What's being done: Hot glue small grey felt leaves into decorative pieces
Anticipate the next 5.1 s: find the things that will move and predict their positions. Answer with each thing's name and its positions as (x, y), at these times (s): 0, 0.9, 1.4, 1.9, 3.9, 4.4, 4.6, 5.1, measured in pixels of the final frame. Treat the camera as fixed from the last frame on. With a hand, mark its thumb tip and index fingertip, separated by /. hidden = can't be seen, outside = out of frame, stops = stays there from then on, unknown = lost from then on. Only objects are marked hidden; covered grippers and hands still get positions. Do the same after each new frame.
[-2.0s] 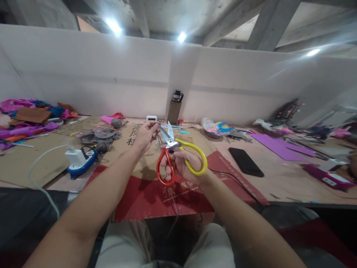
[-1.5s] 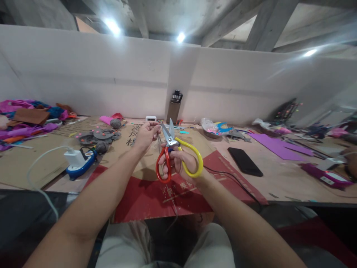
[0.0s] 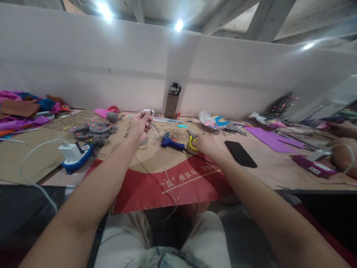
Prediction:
long grey yarn: (163, 153) (246, 99) (280, 64) (265, 85) hidden (211, 101) (201, 105) (192, 126)
short grey yarn piece: (151, 125) (132, 123) (159, 148) (153, 133) (157, 135) (160, 135) stops
left hand: (152, 111)/(149, 114) (124, 110)/(124, 113) (169, 136)/(165, 137) (155, 119)/(153, 121) (159, 124)/(158, 125) (164, 125)/(161, 126) stops

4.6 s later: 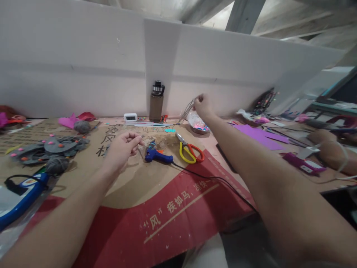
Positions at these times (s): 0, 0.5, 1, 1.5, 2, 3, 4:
long grey yarn: (189, 109) (181, 131) (179, 135) (196, 109) (185, 134) (192, 138) hidden
short grey yarn piece: (140, 152) (140, 153) (139, 152) (139, 151) (139, 151) (132, 145) (128, 151)
left hand: (144, 137)/(139, 139) (143, 137)/(140, 139) (143, 137)/(138, 139) (141, 136)/(137, 139) (142, 137)/(138, 139) (129, 129)/(126, 131) (130, 133)/(127, 136)
right hand: (197, 100)/(195, 100) (187, 132)/(182, 129) (180, 132)/(179, 133) (207, 101)/(206, 99) (190, 130)/(186, 128) (199, 133)/(196, 132) unknown

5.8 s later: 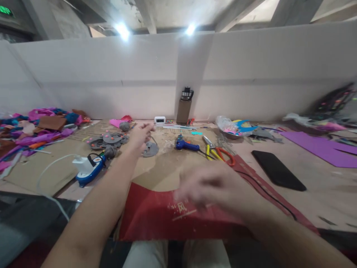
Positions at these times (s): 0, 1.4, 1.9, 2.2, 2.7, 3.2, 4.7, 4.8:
short grey yarn piece: (153, 139) (146, 138) (194, 191) (177, 176) (174, 173) stops
grey felt crescent: (150, 150) hidden (182, 140) (185, 139) (187, 138) (183, 142) (175, 134) (175, 133)
left hand: (155, 125)/(152, 128) (146, 121)/(143, 125) (188, 192)/(192, 191) (183, 155)/(182, 160) (185, 150)/(188, 154) (181, 138)/(180, 141) (184, 140)/(180, 145) (184, 139)/(180, 144)

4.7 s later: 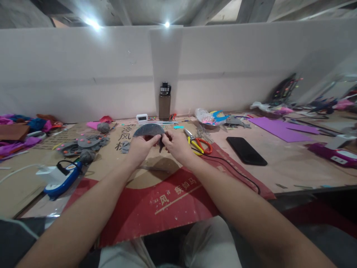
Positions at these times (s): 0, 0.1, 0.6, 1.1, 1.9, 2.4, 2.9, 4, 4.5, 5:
grey felt crescent: (152, 130) (152, 129) (151, 128) (152, 128) (156, 130) (160, 131) (156, 127) (161, 133) (164, 137) (161, 136)
left hand: (161, 135)/(157, 141) (160, 135)/(157, 140) (159, 134)/(158, 137) (159, 134)/(158, 134) (159, 134)/(157, 134) (149, 126)/(153, 131) (151, 126)/(152, 127) (163, 139)/(159, 136) (166, 143)/(161, 140) (164, 141)/(159, 139)
right hand: (163, 135)/(164, 142) (165, 135)/(163, 142) (164, 134)/(163, 142) (163, 133)/(162, 139) (169, 134)/(161, 124) (163, 133)/(161, 136) (160, 136)/(160, 134) (179, 123)/(175, 125) (168, 129)/(170, 135) unknown

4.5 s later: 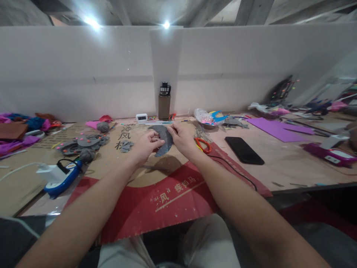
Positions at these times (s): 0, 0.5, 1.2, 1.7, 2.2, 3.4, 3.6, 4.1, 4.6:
grey felt crescent: (164, 136) (161, 135) (161, 134) (162, 136) (161, 134) (157, 125) (160, 132) (158, 128) (155, 128)
left hand: (166, 142)/(161, 139) (164, 140)/(159, 138) (153, 128)/(152, 124) (148, 126)/(148, 131) (154, 129)/(153, 133) (142, 124)/(144, 126) (150, 131)/(150, 133) (152, 131)/(152, 130) (147, 126)/(147, 128)

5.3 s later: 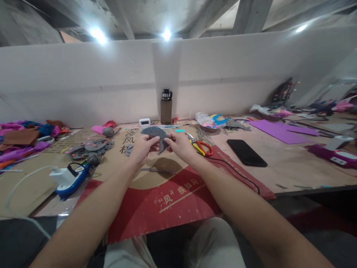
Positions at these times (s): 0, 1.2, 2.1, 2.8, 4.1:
grey felt crescent: (157, 132) (157, 133) (159, 131) (165, 140) (157, 132)
left hand: (161, 137)/(159, 141) (160, 137)/(158, 137) (161, 134)/(163, 135) (164, 139)/(166, 138) (144, 128)/(144, 132)
right hand: (164, 139)/(165, 142) (165, 137)/(166, 140) (162, 144)/(159, 141) (169, 133)/(172, 130) (166, 134)/(169, 139)

